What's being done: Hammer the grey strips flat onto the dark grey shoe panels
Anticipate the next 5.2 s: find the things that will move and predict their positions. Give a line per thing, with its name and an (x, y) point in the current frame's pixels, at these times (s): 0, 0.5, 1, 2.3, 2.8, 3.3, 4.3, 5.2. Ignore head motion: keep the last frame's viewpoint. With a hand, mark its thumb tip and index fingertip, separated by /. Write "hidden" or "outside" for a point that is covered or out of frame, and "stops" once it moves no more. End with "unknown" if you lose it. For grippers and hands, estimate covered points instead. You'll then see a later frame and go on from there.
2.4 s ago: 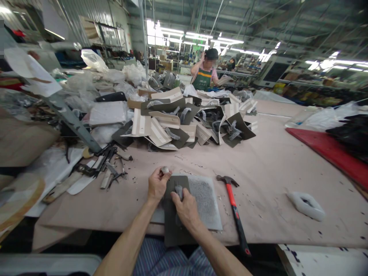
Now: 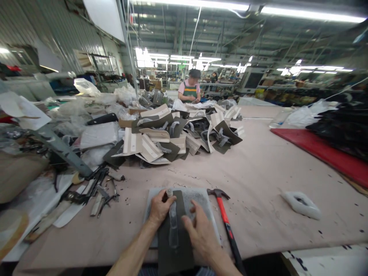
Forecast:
claw hammer with red and black handle: (225, 219) (225, 219) (225, 219) (225, 219) (225, 219) (225, 219) (198, 179) (234, 217)
metal cylindrical punch: (169, 194) (156, 195) hidden (159, 185) (167, 187) (171, 188) stops
dark grey panel with strip: (174, 232) (173, 189) hidden hidden hidden hidden hidden hidden
left hand: (174, 197)/(172, 194) (165, 191)/(164, 194) (165, 192)/(166, 191) (166, 186)/(162, 181) (172, 188)/(170, 187) (174, 191)/(175, 189) (174, 196)/(176, 193) (175, 195)/(174, 191)
right hand: (187, 217)/(190, 202) (183, 180)/(173, 181) (137, 176)/(133, 171) (184, 219)/(174, 197) (182, 225)/(169, 214) (187, 217)/(177, 206) (197, 184)/(202, 191) (188, 221)/(176, 209)

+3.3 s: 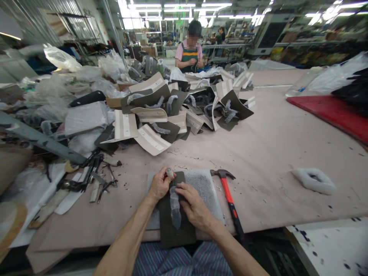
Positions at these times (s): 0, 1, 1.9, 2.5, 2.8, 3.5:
claw hammer with red and black handle: (229, 199) (200, 167) (241, 201) (241, 201) (241, 201) (240, 198)
metal cylindrical punch: (169, 172) (171, 178) (170, 175) (155, 171) (163, 174) (166, 173)
left hand: (173, 176)/(174, 173) (173, 181)/(176, 177) (175, 180)/(173, 175) (163, 172)/(160, 168) (169, 175)/(168, 173) (172, 175)/(171, 173)
right hand: (188, 202)/(177, 191) (198, 172)/(205, 180) (189, 207)/(176, 196) (173, 196)/(178, 187) (167, 202)/(173, 190) (234, 197)/(237, 200)

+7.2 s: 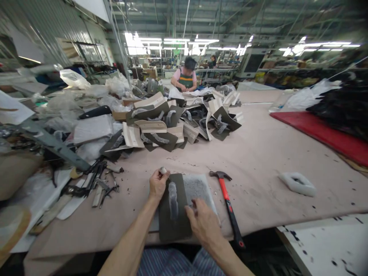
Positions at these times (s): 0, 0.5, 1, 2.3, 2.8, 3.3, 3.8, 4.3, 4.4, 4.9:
claw hammer with red and black handle: (227, 199) (227, 199) (227, 199) (197, 183) (229, 196) stops
metal cylindrical punch: (162, 172) (166, 173) (168, 173) (172, 180) (171, 177) (147, 162) (160, 174) (164, 179) (165, 178) (168, 181)
dark grey panel with strip: (174, 207) (173, 206) (174, 205) (175, 209) (174, 207) (173, 196) (178, 210) (174, 213) stops
left hand: (169, 172)/(166, 170) (171, 174)/(170, 173) (173, 175)/(172, 175) (173, 180)/(175, 177) (173, 180)/(174, 177) (156, 164)/(152, 161) (166, 176)/(165, 174) (169, 180)/(168, 179) (170, 181)/(169, 179) (171, 184)/(172, 181)
right hand: (187, 207)/(188, 201) (172, 207)/(169, 205) (182, 202)/(182, 192) (197, 184)/(201, 189) (205, 196)/(199, 184) (179, 193)/(177, 192) (172, 195)/(175, 196) (175, 205)/(175, 192) (175, 207)/(174, 198) (190, 199)/(189, 195)

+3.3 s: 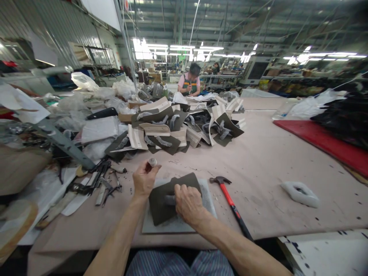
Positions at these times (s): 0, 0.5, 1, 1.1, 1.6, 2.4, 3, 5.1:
claw hammer with red and black handle: (230, 202) (230, 202) (230, 202) (230, 202) (230, 202) (190, 188) (201, 191) (229, 200)
metal cylindrical punch: (151, 164) (163, 177) (166, 182) (167, 181) (170, 184) (171, 186) (170, 186) hidden
dark grey panel with strip: (174, 199) (179, 214) (175, 217) (174, 216) (176, 216) (175, 218) (175, 219) hidden
left hand: (160, 167)/(155, 163) (169, 179)/(167, 177) (171, 183)/(170, 182) (172, 184)/(171, 182) (173, 187)/(174, 185) stops
right hand: (180, 197)/(178, 195) (173, 198)/(176, 199) (176, 208)/(177, 195) (176, 210)/(175, 201) (191, 203)/(190, 199) (192, 189)/(196, 194) (202, 195)/(204, 200) (130, 156)/(133, 153)

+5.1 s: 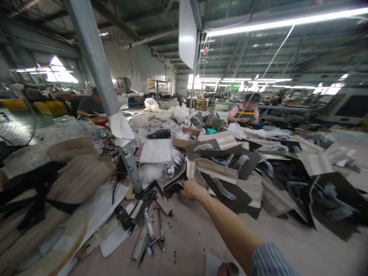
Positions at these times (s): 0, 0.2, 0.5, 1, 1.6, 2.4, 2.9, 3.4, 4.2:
claw hammer with red and black handle: (228, 270) (228, 270) (228, 270) (228, 270) (228, 270) (228, 270) outside outside outside
metal cylindrical punch: hidden (235, 275) outside (203, 275) outside outside outside outside outside
dark grey panel with strip: (178, 184) (195, 203) (206, 237) outside outside outside outside outside outside
right hand: (180, 191)/(183, 188) (200, 214)/(200, 213) (225, 247)/(209, 219) outside outside outside outside outside outside

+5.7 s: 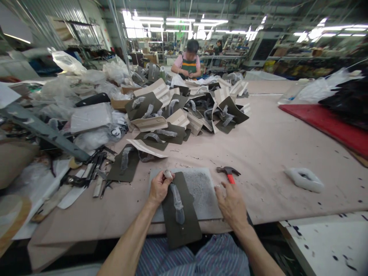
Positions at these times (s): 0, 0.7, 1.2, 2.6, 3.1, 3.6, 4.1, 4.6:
claw hammer with red and black handle: (236, 192) (219, 176) (202, 182) (232, 189) stops
metal cylindrical punch: (168, 176) (173, 178) (173, 178) (171, 180) (158, 182) (144, 184) (130, 187) (160, 169)
dark grey panel with strip: (179, 209) (180, 210) (180, 210) (176, 211) (164, 177) hidden hidden hidden
dark grey panel with strip: (147, 150) (147, 150) (147, 150) (147, 150) (147, 150) (142, 152) (176, 183) (173, 206)
right hand: (218, 188)/(221, 184) (214, 182)/(215, 190) (205, 181)/(209, 189) (180, 203)/(181, 190) (169, 156)/(169, 147) (140, 159)/(141, 157) (181, 184)/(180, 179) (171, 207)/(171, 191)

